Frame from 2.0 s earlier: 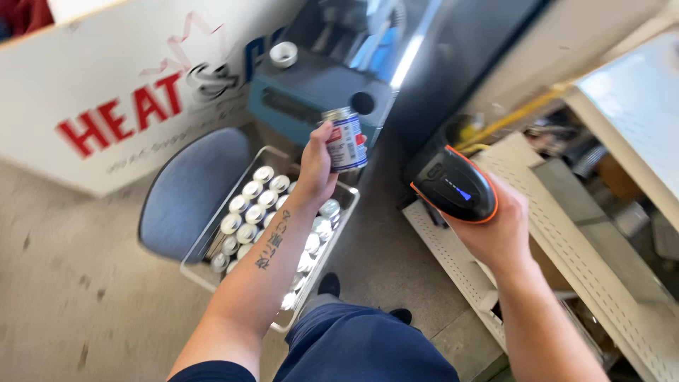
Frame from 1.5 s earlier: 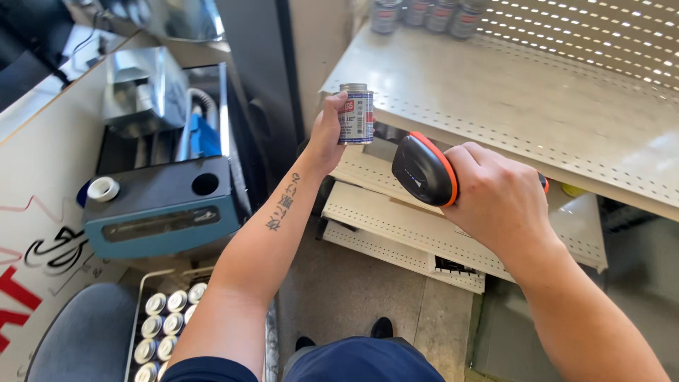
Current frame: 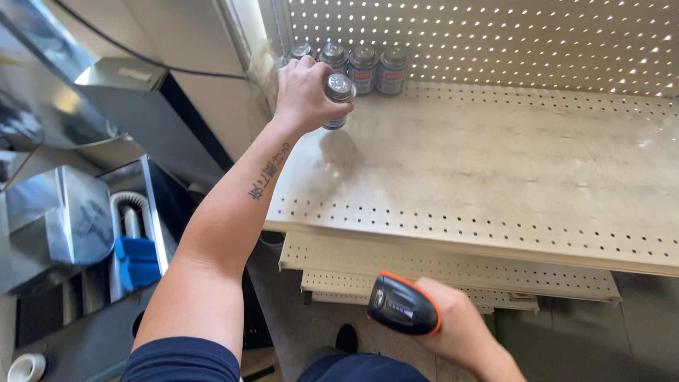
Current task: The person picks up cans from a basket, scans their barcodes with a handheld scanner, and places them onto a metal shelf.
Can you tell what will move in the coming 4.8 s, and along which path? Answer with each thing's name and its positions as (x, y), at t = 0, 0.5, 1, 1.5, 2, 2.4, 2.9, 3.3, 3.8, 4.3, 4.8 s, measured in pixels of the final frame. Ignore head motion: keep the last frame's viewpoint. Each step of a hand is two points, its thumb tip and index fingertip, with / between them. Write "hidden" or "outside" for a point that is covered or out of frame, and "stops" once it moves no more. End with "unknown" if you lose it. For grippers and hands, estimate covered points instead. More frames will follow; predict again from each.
black and orange barcode scanner: (403, 305) (402, 299) (413, 312) (430, 358) outside outside outside outside outside outside (496, 331)
small metal can with blue and red label: (337, 100) (333, 88) stops
small metal can with blue and red label: hidden hidden hidden hidden outside outside outside outside (174, 381) (337, 291) (387, 241)
left hand: (352, 107)/(334, 77) (340, 92)/(327, 53) (328, 94)/(302, 62) (257, 360)/(250, 359) outside outside outside outside (130, 374)/(182, 347) (318, 267)/(349, 264) (392, 224)/(393, 213)
right hand: (403, 319)/(408, 305) (400, 313)/(400, 298) (414, 327)/(419, 323) (438, 377)/(423, 365) outside outside outside outside outside outside (534, 343)/(537, 339)

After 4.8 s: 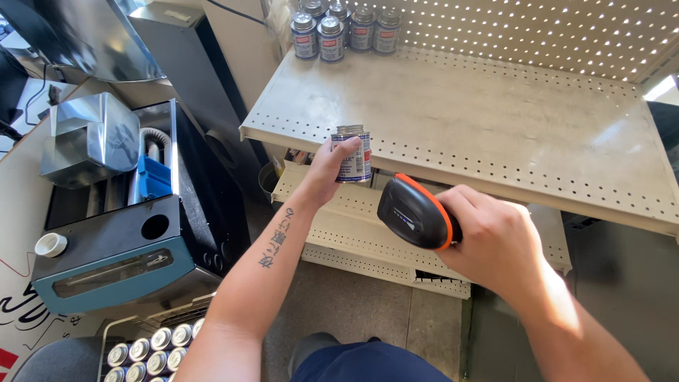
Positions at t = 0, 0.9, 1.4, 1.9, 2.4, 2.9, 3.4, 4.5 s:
black and orange barcode scanner: (416, 213) (420, 233) (417, 233) (398, 265) (319, 318) (250, 378) outside (228, 234)
small metal can with blue and red label: (351, 155) (365, 50) (361, 51) (358, 43) stops
small metal can with blue and red label: outside outside outside outside outside outside outside (173, 196)
left hand: (355, 136)/(362, 138) (370, 57)/(361, 11) (368, 55)/(354, 12) (274, 168)/(265, 163) outside outside outside (139, 178)/(175, 177)
right hand: (444, 225)/(443, 217) (416, 245)/(416, 229) (413, 246)/(415, 233) (403, 279)/(400, 269) (326, 334)/(311, 309) outside/(253, 378) outside (254, 247)/(251, 232)

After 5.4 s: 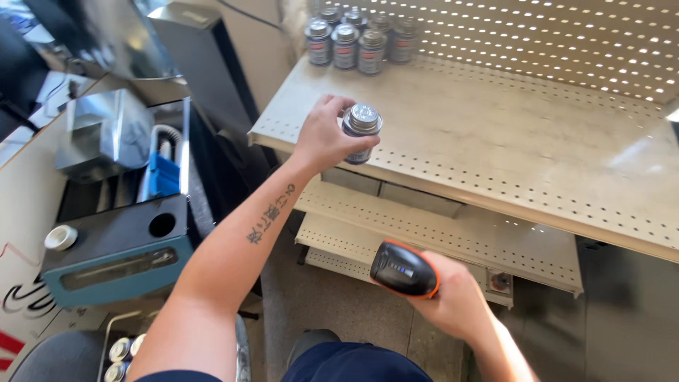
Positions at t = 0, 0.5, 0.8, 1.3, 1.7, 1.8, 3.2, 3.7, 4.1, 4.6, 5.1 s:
black and orange barcode scanner: (405, 271) (437, 272) (427, 254) (426, 254) (402, 281) (391, 284) (223, 375) (124, 349) (99, 326) (206, 275) (338, 264)
small metal can with blue and red label: (361, 132) (410, 70) (403, 63) (401, 56) stops
small metal can with blue and red label: hidden hidden hidden hidden hidden hidden outside outside (42, 334) (139, 269) (246, 123)
left hand: (376, 139)/(357, 112) (418, 73)/(410, 38) (411, 68)/(403, 20) (411, 66)/(395, 24) (283, 208)/(270, 198) (266, 243)/(252, 236) outside outside (29, 322)/(55, 314) (130, 255)/(147, 251) (264, 128)/(240, 107)
right hand: (405, 287)/(399, 257) (435, 282)/(428, 256) (431, 271)/(425, 245) (432, 271)/(422, 248) (412, 298)/(397, 283) (402, 302)/(387, 288) outside/(227, 380) (140, 363)/(131, 343) (131, 329)/(113, 313) (237, 282)/(226, 264) (343, 276)/(342, 266)

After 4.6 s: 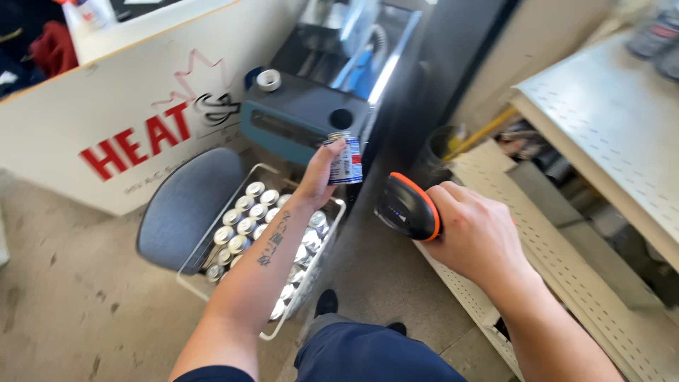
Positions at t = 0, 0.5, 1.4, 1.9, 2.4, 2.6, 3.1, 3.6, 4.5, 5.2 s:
black and orange barcode scanner: (407, 207) (519, 282) (529, 285) (533, 293) (449, 290) (409, 292) (340, 294) (331, 272) (299, 174) (374, 168)
small metal can with blue and red label: (344, 159) (552, 90) (643, 46) (657, 27) stops
small metal can with blue and red label: (236, 244) (236, 244) (236, 244) (236, 244) (236, 244) (236, 244) (236, 244) (235, 244) (270, 157) (322, 142)
left hand: (340, 142)/(347, 145) (563, 104)/(550, 66) (651, 54)/(655, 2) (524, 88)/(512, 63) (319, 246)/(298, 241) (286, 269)/(264, 270) (247, 249)/(222, 254) (246, 243)/(230, 245) (260, 146)/(270, 148) (318, 129)/(324, 133)
right hand: (429, 232)/(433, 211) (517, 297)/(520, 287) (524, 300)/(528, 278) (530, 308)/(526, 285) (451, 307)/(442, 284) (413, 308)/(405, 291) (338, 307)/(342, 299) (332, 285)/(330, 267) (323, 194)/(316, 171) (398, 197)/(395, 172)

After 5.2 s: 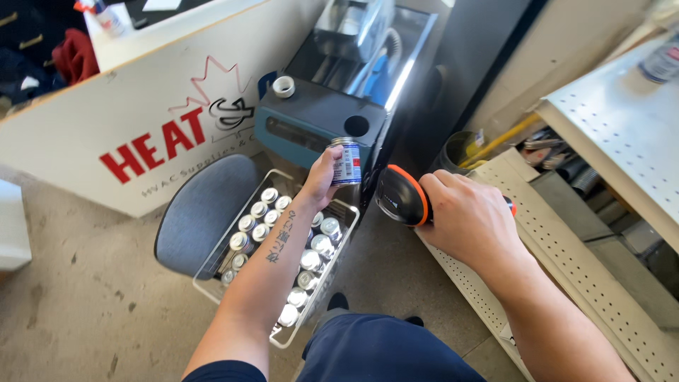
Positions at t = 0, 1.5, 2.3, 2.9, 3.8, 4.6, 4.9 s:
black and orange barcode scanner: (404, 195) (585, 336) (523, 328) (372, 283) (328, 294) (291, 211) (306, 210)
small metal can with blue and red label: (345, 161) outside outside stops
small metal can with blue and red label: (240, 242) (240, 242) (240, 242) (240, 242) (244, 246) (254, 187) (273, 184)
left hand: (341, 148)/(346, 151) outside outside (274, 261)/(263, 255) (253, 247)/(237, 243) (246, 174)/(252, 179) (267, 170)/(273, 175)
right hand: (430, 227)/(426, 200) (583, 351)/(579, 336) (528, 350)/(522, 334) (378, 296)/(376, 287) (332, 303)/(333, 296) (317, 225)/(308, 207) (336, 222)/(322, 205)

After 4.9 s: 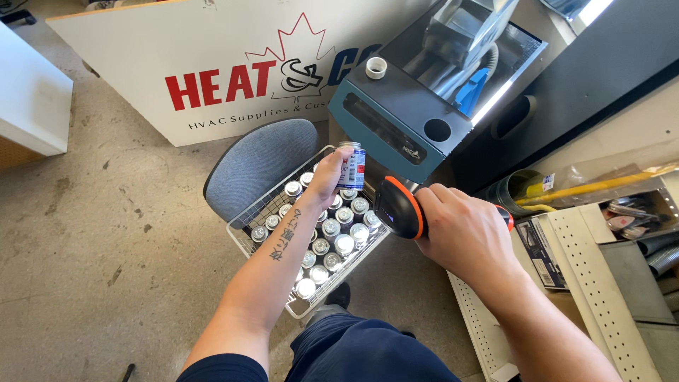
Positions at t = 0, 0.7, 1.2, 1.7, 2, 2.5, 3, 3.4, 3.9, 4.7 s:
black and orange barcode scanner: (400, 208) (476, 254) (582, 375) outside outside (579, 353) (458, 288) (420, 292) (420, 278) (332, 222)
small metal can with blue and red label: (351, 167) (427, 170) outside outside outside outside hidden hidden hidden hidden
small metal can with blue and red label: (344, 244) (344, 244) (344, 244) (344, 244) (344, 244) (344, 244) (344, 244) (342, 247) (331, 241) (292, 200)
left hand: (351, 151)/(353, 157) (444, 170)/(431, 154) outside outside outside (668, 219)/(670, 196) (354, 257)/(350, 265) (351, 259)/(333, 244) (326, 239)/(326, 237) (281, 185)/(292, 193)
right hand: (429, 230)/(421, 209) (475, 278)/(489, 263) outside/(578, 381) outside outside (579, 379)/(577, 366) (460, 309)/(454, 291) (414, 307)/(420, 313) (416, 288)/(414, 289) (359, 245)/(356, 219)

